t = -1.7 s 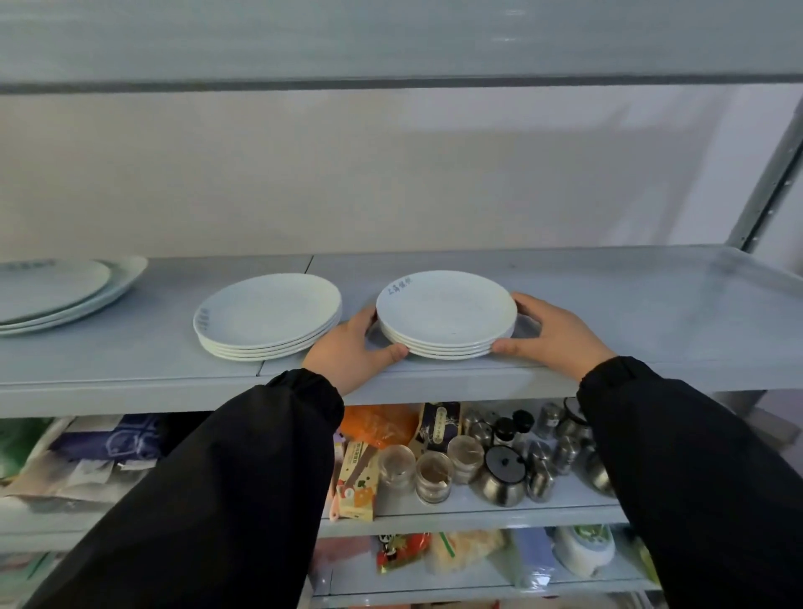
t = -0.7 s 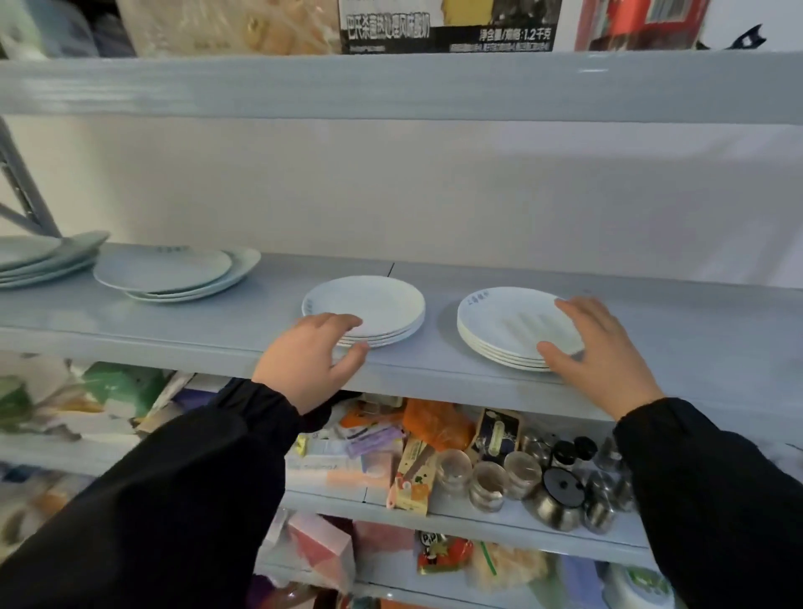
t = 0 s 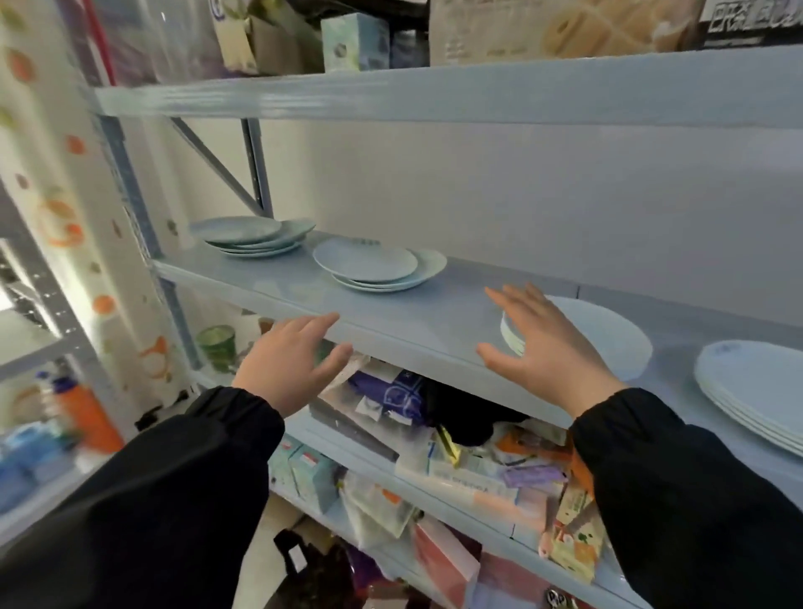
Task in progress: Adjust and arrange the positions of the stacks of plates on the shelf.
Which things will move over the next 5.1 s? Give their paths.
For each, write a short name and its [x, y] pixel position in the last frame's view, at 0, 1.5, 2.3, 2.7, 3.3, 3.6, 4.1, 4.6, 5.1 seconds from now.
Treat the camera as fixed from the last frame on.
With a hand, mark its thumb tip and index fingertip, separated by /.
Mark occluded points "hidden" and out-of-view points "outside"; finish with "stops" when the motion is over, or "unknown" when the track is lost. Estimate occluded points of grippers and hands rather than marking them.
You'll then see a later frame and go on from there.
stack of large white plates with blue lettering: [379, 264] [377, 269] [387, 274] [386, 276] [412, 300] [414, 298] [421, 299] [425, 303] [426, 305]
left hand: [349, 344]/[335, 313] [320, 243]/[328, 240] [334, 262]/[344, 251] [332, 276]/[343, 255] [344, 297]/[358, 269] stops
right hand: [481, 342]/[488, 285] [404, 269]/[424, 252] [389, 279]/[407, 264] [381, 292]/[406, 266] [396, 317]/[436, 290] [400, 316]/[437, 286] [402, 316]/[433, 282] [405, 318]/[443, 282] [394, 317]/[448, 287]

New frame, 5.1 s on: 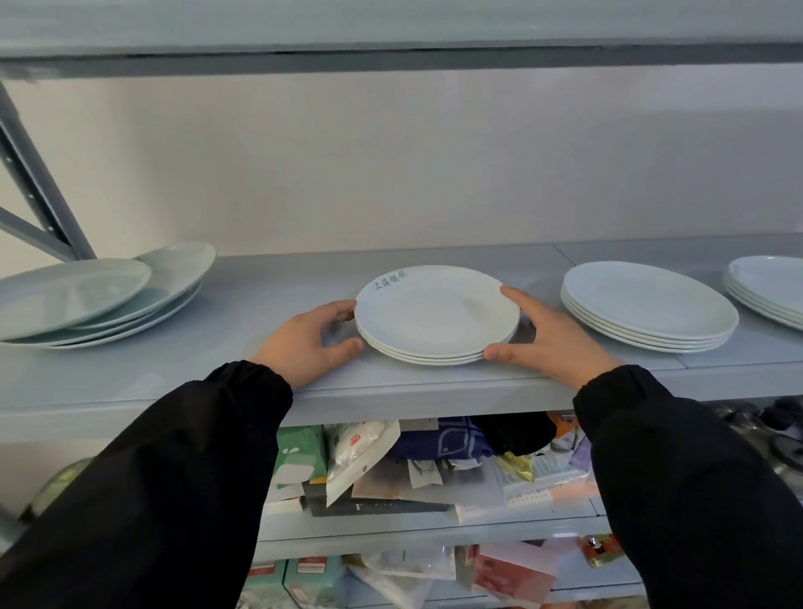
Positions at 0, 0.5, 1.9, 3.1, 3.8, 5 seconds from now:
stack of large plain white plates: [90, 298] [90, 298] [90, 298] [85, 300] [103, 301] [123, 307]
left hand: [359, 341]/[358, 302] [347, 336]/[343, 322] outside [5, 311]/[16, 305] [52, 342]/[31, 301] [55, 348]/[65, 300]
right hand: [485, 352]/[500, 288] [496, 324]/[492, 296] [118, 283]/[152, 239] [129, 320]/[135, 276] [126, 323]/[170, 276] [163, 344]/[193, 276]

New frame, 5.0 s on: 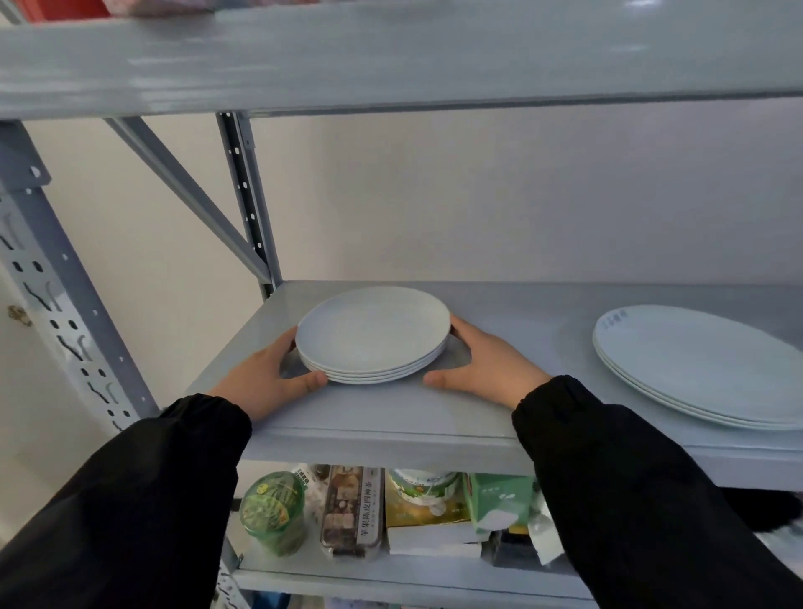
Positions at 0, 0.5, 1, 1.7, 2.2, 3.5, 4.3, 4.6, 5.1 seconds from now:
stack of large white plates with blue lettering: [705, 365] [705, 365] [705, 365] [705, 365] [705, 365] [719, 365] stops
stack of large plain white plates: [373, 333] [430, 340] [455, 348] [473, 347] [475, 356] [440, 352] stops
left hand: [329, 371]/[317, 322] [387, 380]/[368, 323] [405, 385]/[384, 326] [424, 384]/[403, 330] [420, 391]/[398, 345] [725, 415]/[657, 347] [739, 432]/[630, 356] [717, 428]/[624, 351] [766, 389]/[711, 322]
right hand: [425, 375]/[436, 306] [486, 396]/[499, 320] [516, 396]/[527, 337] [528, 380]/[550, 344] [548, 363]/[568, 360] outside/[794, 341] outside/[802, 360] outside outside

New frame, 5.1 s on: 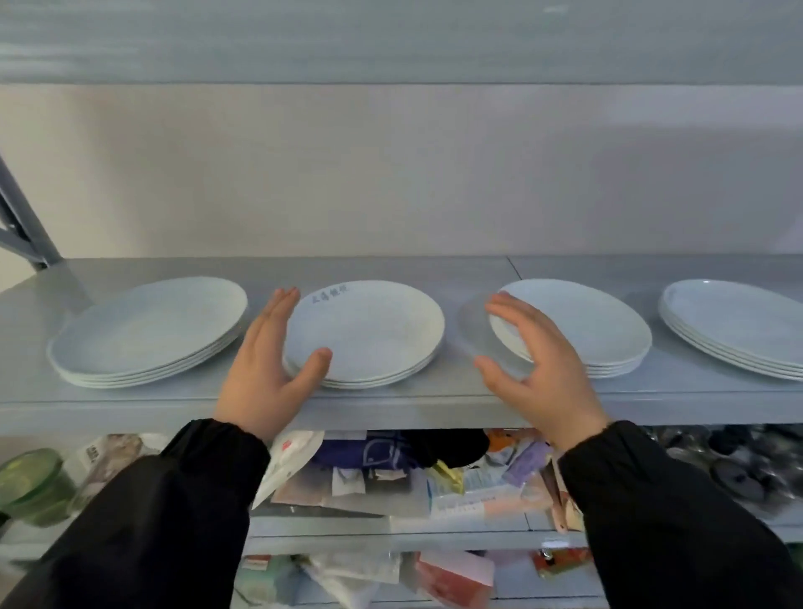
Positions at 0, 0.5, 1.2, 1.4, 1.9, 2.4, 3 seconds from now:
stack of small white plates: [575, 325] [537, 324] [549, 329] [556, 329] [564, 330] [576, 330] [576, 330]
left hand: [326, 346]/[295, 290] [556, 362]/[520, 303] [552, 369]/[512, 316] [550, 369]/[511, 315] [550, 370]/[511, 318] [573, 324]/[525, 286] [787, 366]/[716, 313]
right hand: [478, 352]/[485, 306] [626, 347]/[625, 303] [634, 356]/[625, 314] [637, 348]/[625, 320] [636, 343]/[625, 317] [761, 347]/[729, 302] outside

